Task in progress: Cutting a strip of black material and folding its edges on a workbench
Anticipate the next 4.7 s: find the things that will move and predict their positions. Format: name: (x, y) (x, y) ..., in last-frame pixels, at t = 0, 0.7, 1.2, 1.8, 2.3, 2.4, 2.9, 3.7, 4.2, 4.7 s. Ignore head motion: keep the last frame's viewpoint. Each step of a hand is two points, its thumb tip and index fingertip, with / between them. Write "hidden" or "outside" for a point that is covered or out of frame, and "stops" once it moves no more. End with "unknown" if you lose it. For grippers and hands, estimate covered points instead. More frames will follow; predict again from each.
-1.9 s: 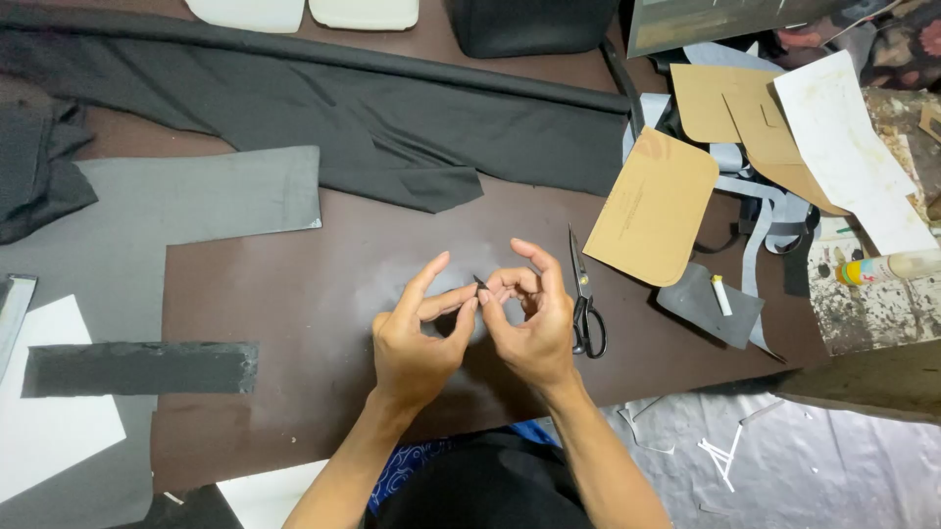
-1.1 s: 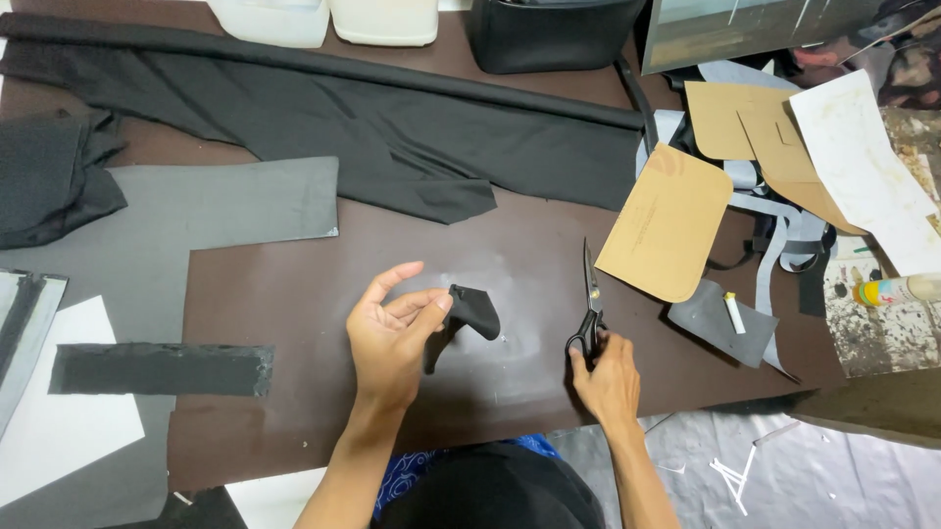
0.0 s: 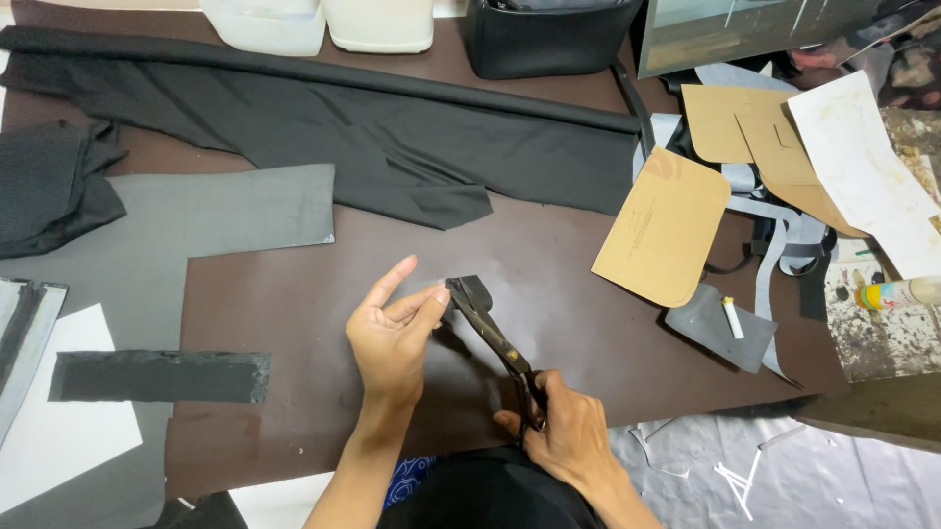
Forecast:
black fabric strip: (473, 292) (482, 298) (483, 301) (477, 299) (479, 306) (479, 306) (474, 305) (470, 306) (488, 353) (511, 354)
black-handled scissors: (510, 356) (512, 347) (509, 349) (506, 351) (506, 355) (506, 355) (503, 357) (543, 331) (557, 312) (556, 318)
left hand: (441, 293)/(420, 266) (448, 293)/(447, 285) (450, 293)/(445, 280) (452, 304)/(445, 289) (450, 304)/(445, 289) (450, 305)/(445, 290) (445, 305)/(446, 297) (445, 310)/(444, 302) (456, 346)/(437, 285) (482, 352)/(461, 292)
right hand: (500, 415)/(540, 394) (499, 405)/(536, 390) (498, 406)/(537, 395) (492, 411)/(531, 394) (489, 412)/(530, 396) (489, 411)/(529, 397) (486, 411)/(528, 398) (517, 380)/(540, 378) (545, 349)/(552, 320) (493, 353)/(508, 303)

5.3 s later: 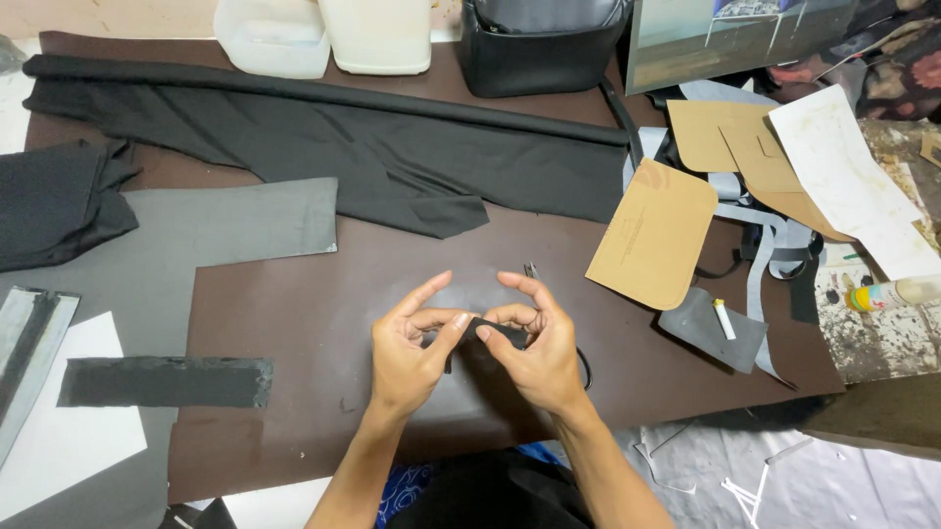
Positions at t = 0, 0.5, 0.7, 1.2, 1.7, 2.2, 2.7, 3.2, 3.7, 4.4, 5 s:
black fabric strip: (496, 332) (476, 328) (474, 329) (471, 321) (468, 321) (497, 328) (500, 328) (511, 338) (508, 352) (466, 332) (451, 337)
left hand: (465, 319)/(452, 276) (467, 319)/(454, 297) (464, 317)/(450, 304) (447, 308)/(433, 303) (444, 305)/(450, 284) (474, 319)/(465, 298) (478, 337)/(465, 289) (496, 367)/(500, 316) (425, 381)/(427, 354) (372, 313)/(345, 268) (359, 305)/(334, 268)
right hand: (481, 329)/(501, 276) (485, 328)/(508, 278) (490, 326)/(510, 280) (500, 316)/(520, 271) (484, 317)/(505, 264) (481, 330)/(505, 271) (489, 336)/(514, 270) (534, 318)/(564, 258) (613, 286)/(648, 253) (582, 342)/(605, 311) (553, 361)/(574, 328)

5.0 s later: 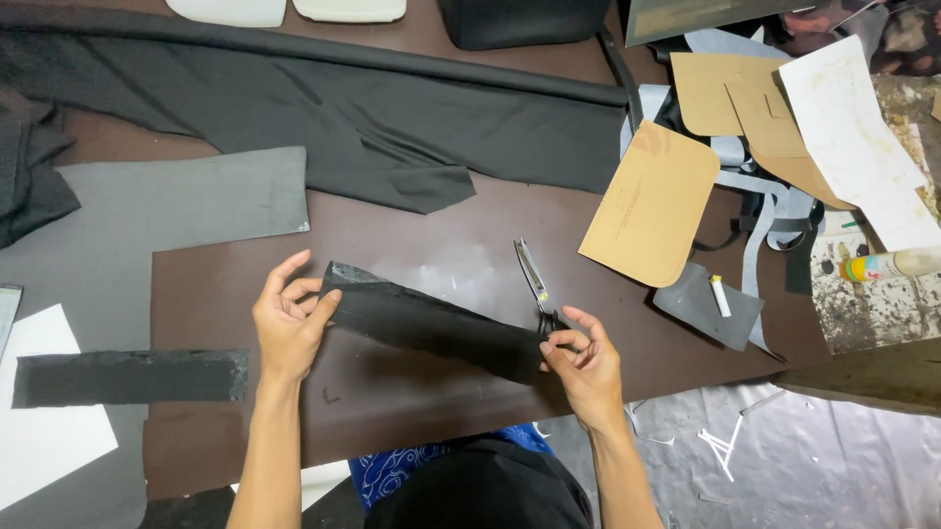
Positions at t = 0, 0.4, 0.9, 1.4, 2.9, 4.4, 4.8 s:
black fabric strip: (437, 326) (443, 335) (425, 346) (402, 315) (400, 315) (425, 365) (419, 368)
left hand: (335, 295)/(305, 254) (356, 300)/(337, 267) (340, 339)/(318, 309) (316, 334)/(296, 313) (335, 348)/(310, 333) (425, 348)/(433, 332) (441, 359)/(428, 324)
right hand: (545, 348)/(567, 312) (545, 358)/(556, 330) (516, 346)/(528, 321) (487, 291)/(493, 268) (490, 284)/(480, 263) (451, 337)/(445, 340) (447, 341)/(453, 342)

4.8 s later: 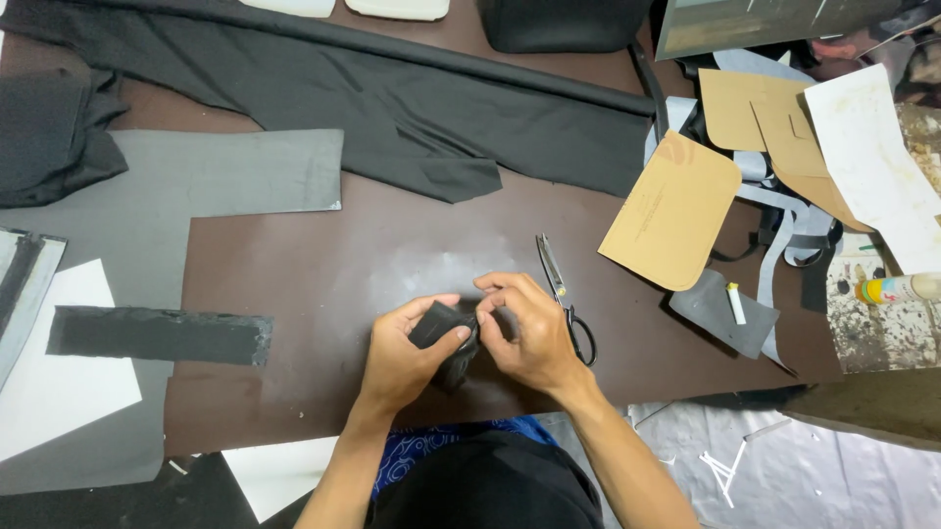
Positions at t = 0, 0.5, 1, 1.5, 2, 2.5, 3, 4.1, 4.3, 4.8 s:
black fabric strip: (448, 335) (452, 346) (462, 348) (463, 356) (466, 355) (468, 363) (463, 357) (464, 338) stops
left hand: (469, 330)/(458, 297) (457, 325)/(464, 333) (457, 328)/(466, 336) (451, 331)/(466, 336) (448, 331)/(468, 325) (450, 332)/(466, 339) (445, 333)/(468, 332) (441, 317)/(443, 352) (439, 319)/(446, 355) (434, 320)/(435, 360)
right hand: (478, 309)/(483, 312) (468, 320)/(466, 298) (477, 301)/(485, 272) (464, 314)/(461, 289) (488, 292)/(487, 263) (463, 310)/(467, 270) (498, 283)/(491, 252) (502, 293)/(481, 275) (492, 307)/(490, 277) (497, 311)/(493, 279)

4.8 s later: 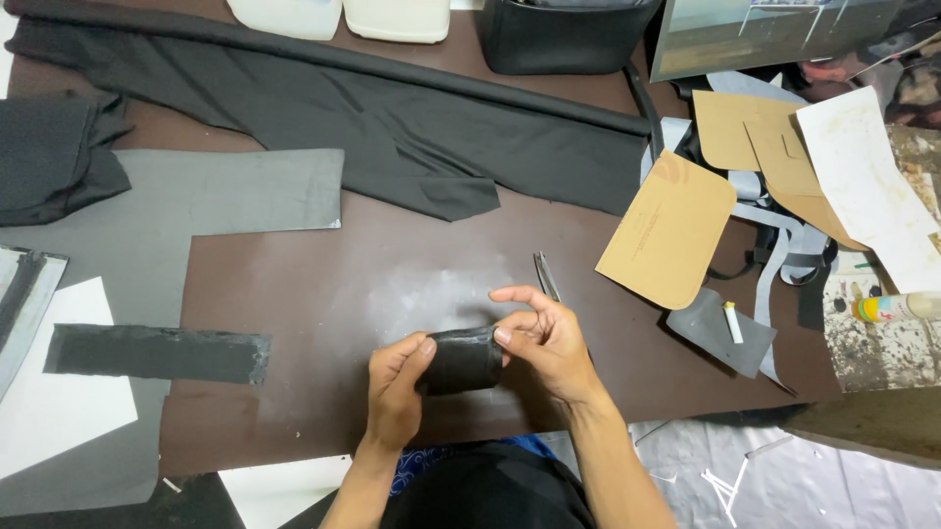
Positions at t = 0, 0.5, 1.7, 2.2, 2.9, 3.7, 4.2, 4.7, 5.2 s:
black fabric strip: (463, 361) (470, 342) (476, 330) (471, 339) (454, 352) (467, 364) (461, 356) (461, 342) (445, 319)
left hand: (431, 342)/(432, 381) (448, 329)/(449, 311) (456, 324)/(451, 291) (451, 332)/(440, 288) (432, 336)/(432, 303) (449, 358)/(457, 344) (451, 359)/(461, 343) (447, 336)/(459, 324) (437, 309)/(447, 277)
right hand: (494, 332)/(490, 300) (530, 302)/(495, 292) (501, 329)/(514, 288) (498, 335)/(510, 292) (505, 333)/(499, 298) (509, 352)/(484, 331) (477, 349)/(471, 346) (473, 324)/(470, 328) (467, 290)/(464, 288)

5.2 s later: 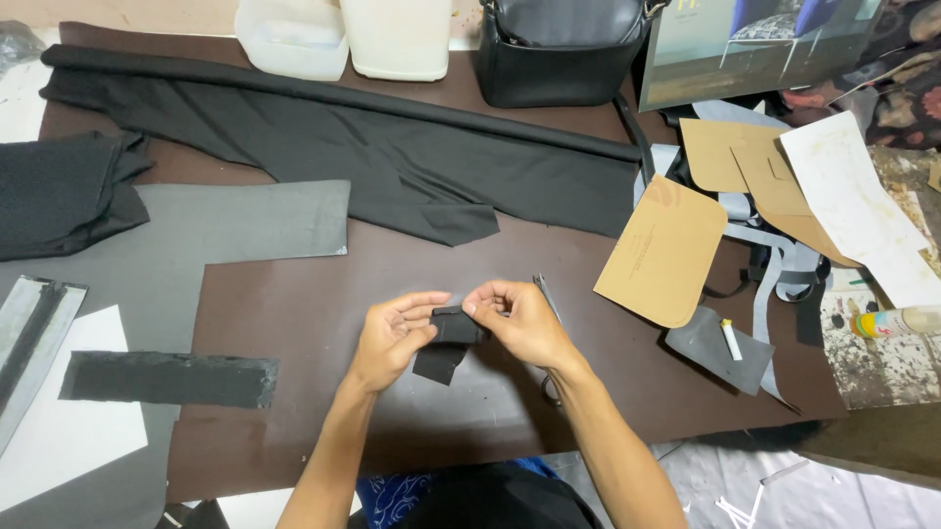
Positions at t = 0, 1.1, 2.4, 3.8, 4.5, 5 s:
left hand: (439, 328)/(449, 298) (452, 318)/(438, 279) (456, 321)/(435, 278) (444, 308)/(429, 272) stops

